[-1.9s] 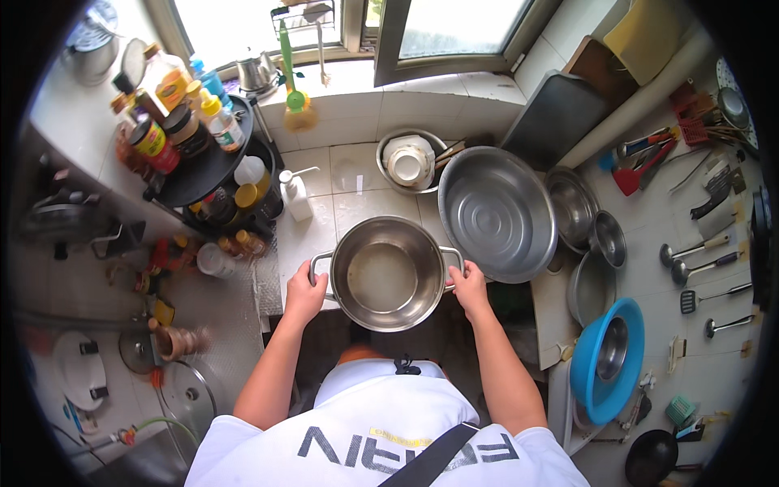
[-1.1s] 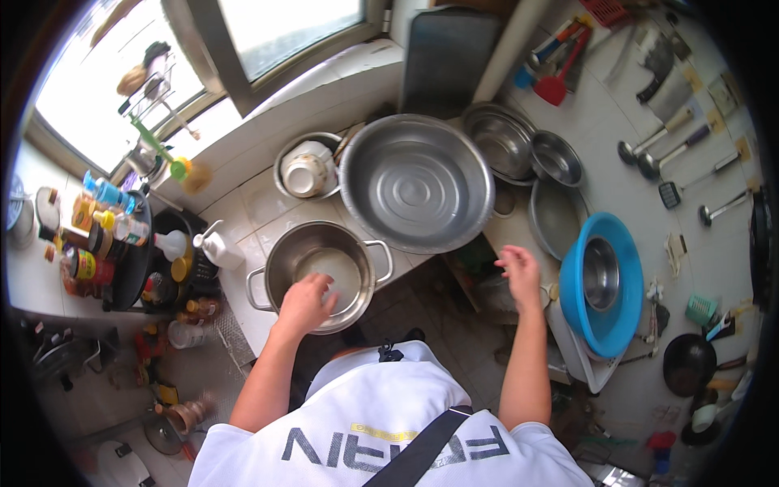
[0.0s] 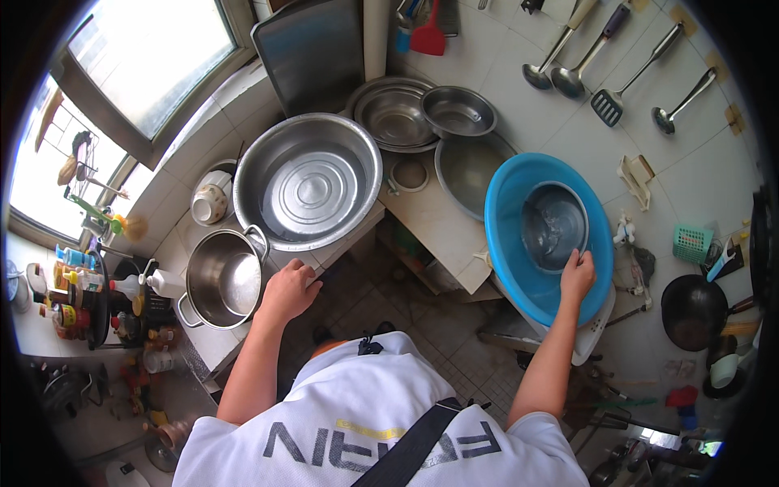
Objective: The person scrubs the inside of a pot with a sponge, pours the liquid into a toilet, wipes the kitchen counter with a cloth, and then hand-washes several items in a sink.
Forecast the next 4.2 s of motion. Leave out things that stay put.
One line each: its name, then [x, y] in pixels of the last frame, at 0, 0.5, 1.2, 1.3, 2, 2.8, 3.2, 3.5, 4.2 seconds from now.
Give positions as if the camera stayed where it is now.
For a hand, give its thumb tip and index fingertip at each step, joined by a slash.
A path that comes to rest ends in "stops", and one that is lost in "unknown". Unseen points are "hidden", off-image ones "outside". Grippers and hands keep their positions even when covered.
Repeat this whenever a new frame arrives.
small steel bowl: [555, 226] [553, 215] [270, 248] [253, 248] [251, 219] [210, 239] [201, 241] [201, 240] [209, 229]
left hand: [323, 288]/[316, 283] [312, 292]/[308, 287] [261, 279]/[259, 268] [264, 281]/[265, 268] [266, 259]/[271, 257] [183, 271]/[178, 252] [173, 276]/[163, 253] [178, 276]/[170, 258] [256, 288]/[254, 268]
right hand: [587, 248]/[589, 261] [596, 249]/[585, 256] [303, 248]/[308, 260] [280, 246]/[291, 260] [271, 229]/[283, 247] [263, 256]/[252, 269] [238, 263]/[239, 262] [238, 266]/[238, 266] [221, 233]/[228, 233]

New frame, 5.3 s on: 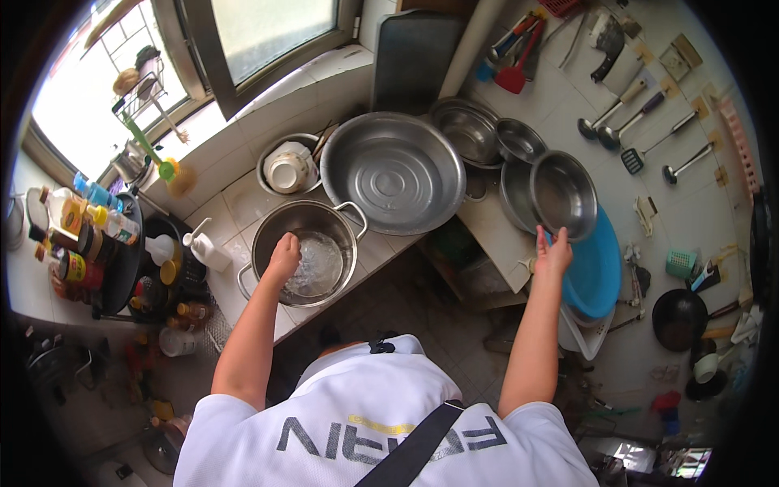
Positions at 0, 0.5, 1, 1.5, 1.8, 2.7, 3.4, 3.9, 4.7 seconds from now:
two-handled steel pot: [304, 253] [304, 253] [306, 254] [316, 273] [414, 296] [572, 400] [610, 396] [610, 389] [598, 394]
small steel bowl: [564, 196] [585, 252] [594, 237] stops
left hand: [306, 239]/[308, 246] [292, 261]/[289, 258] [263, 280]/[263, 284] [272, 294]/[274, 302] [358, 296]/[353, 302] [544, 367]/[536, 349] [595, 365]/[594, 345] [587, 438]/[577, 432] [576, 434]/[558, 431]
right hand: [576, 226]/[567, 231] [596, 263]/[591, 263] [375, 240]/[383, 233] [397, 252]/[394, 254] [489, 297]/[486, 297] [576, 434]/[574, 432] [611, 433]/[604, 440] [595, 441]/[586, 449] [578, 437]/[575, 439]

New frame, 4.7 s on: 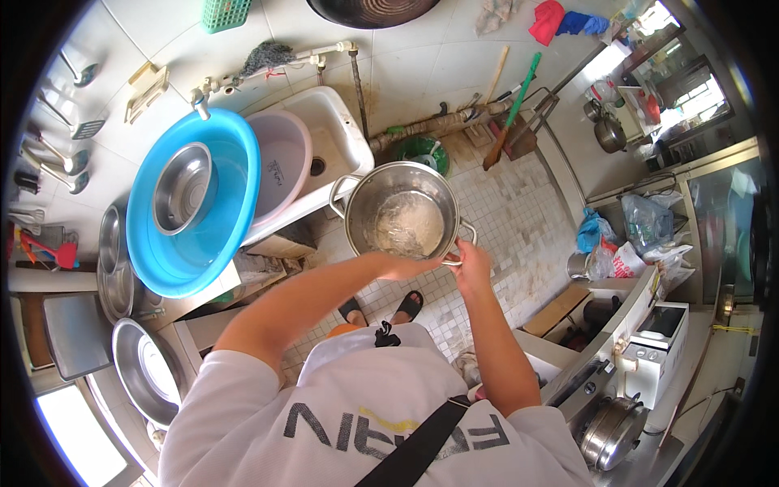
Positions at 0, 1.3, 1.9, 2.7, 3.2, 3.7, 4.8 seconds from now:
two-handled steel pot: [402, 215] [425, 242] [410, 198] [303, 124] [411, 171] [340, 349] outside
left hand: [456, 260]/[446, 268] [380, 209]/[377, 190] [360, 205]/[368, 220] [389, 179]/[395, 193] [418, 199]/[426, 222] [328, 375]/[330, 375] [553, 467]/[561, 465]
right hand: [471, 243]/[470, 251] [505, 251]/[497, 252] [482, 114]/[485, 128] [231, 84]/[246, 88] [419, 48]/[411, 53] [370, 266]/[377, 269] outside

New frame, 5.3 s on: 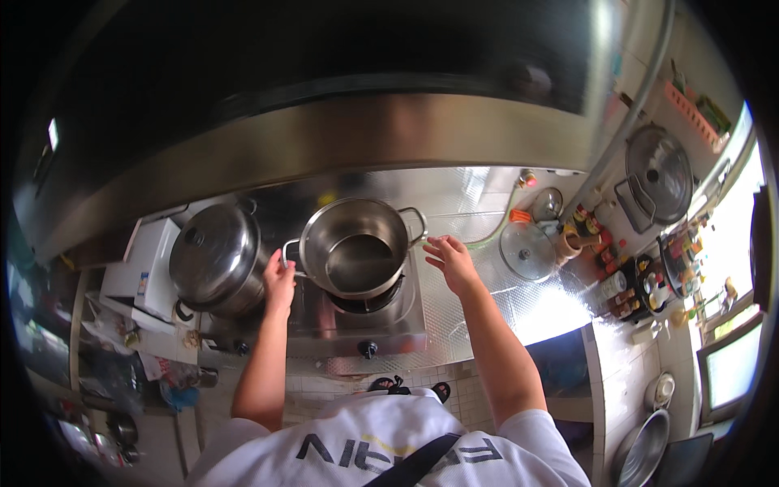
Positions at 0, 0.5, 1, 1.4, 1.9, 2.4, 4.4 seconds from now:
glass pot lid: [528, 251] [521, 254] [531, 274] [519, 256] [369, 234] [351, 240] [363, 239]
left hand: [302, 268]/[291, 256] [351, 306]/[351, 291] [386, 309]/[390, 303] [458, 296]/[464, 292] [365, 217]/[375, 221] [370, 222]/[361, 213] [370, 294]/[364, 298]
right hand: [450, 241]/[445, 243] [532, 279]/[529, 286] [547, 299]/[543, 302] [553, 302]/[549, 305] [442, 271]/[435, 275] [439, 243]/[438, 239] [474, 298]/[470, 299]

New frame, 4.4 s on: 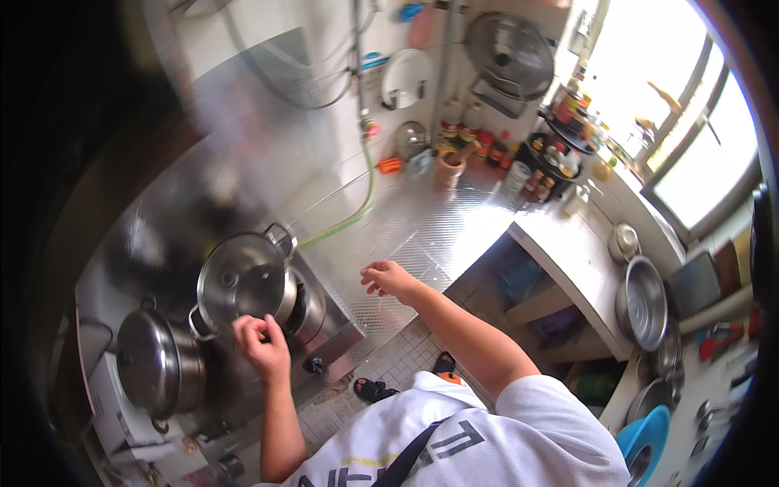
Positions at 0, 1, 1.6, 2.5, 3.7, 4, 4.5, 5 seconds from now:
stained grey-pink cloth: hidden hidden hidden hidden [562, 388] [576, 339] [588, 279] [574, 281]
left hand: [275, 324]/[272, 331] [512, 368]/[517, 362] [515, 443]/[522, 439] outside/[494, 486] [542, 392]/[560, 386] [564, 318]/[564, 317] [581, 260]/[576, 262] [553, 264]/[551, 254]
right hand: [373, 272]/[371, 275] [603, 413]/[595, 411] unknown

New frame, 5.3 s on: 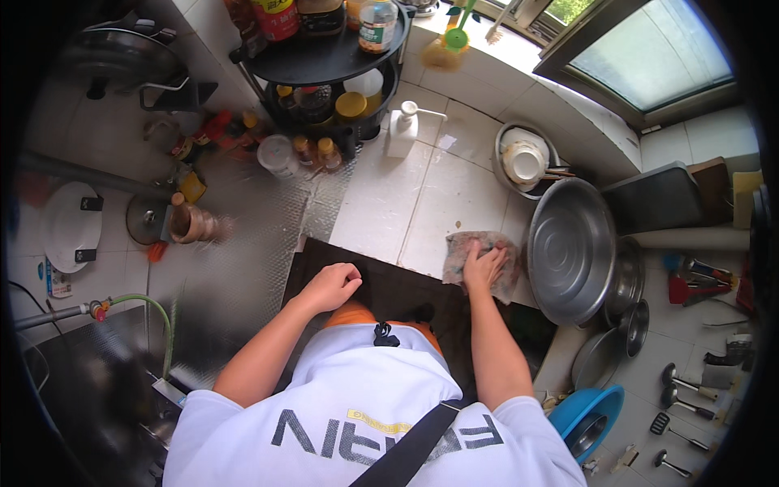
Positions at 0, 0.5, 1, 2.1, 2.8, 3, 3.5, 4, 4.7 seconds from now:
stained grey-pink cloth: [480, 261] [413, 209] [497, 252] [251, 250] [235, 298] [248, 256] [391, 227] [492, 259] [449, 213]
left hand: [367, 287]/[364, 283] [339, 289]/[337, 287] [351, 308]/[347, 305] [292, 353]/[290, 350] [276, 369]/[276, 366] [266, 368]/[266, 365] [293, 338]/[291, 332] [356, 325]/[353, 319] [349, 264]/[347, 260]
right hand: [483, 244]/[508, 246] [391, 233]/[401, 210] [482, 262]/[500, 244] [266, 282]/[256, 257] [256, 321]/[241, 297] [262, 274]/[256, 245] [396, 242]/[410, 214] [471, 256]/[496, 241] [412, 230]/[426, 203]

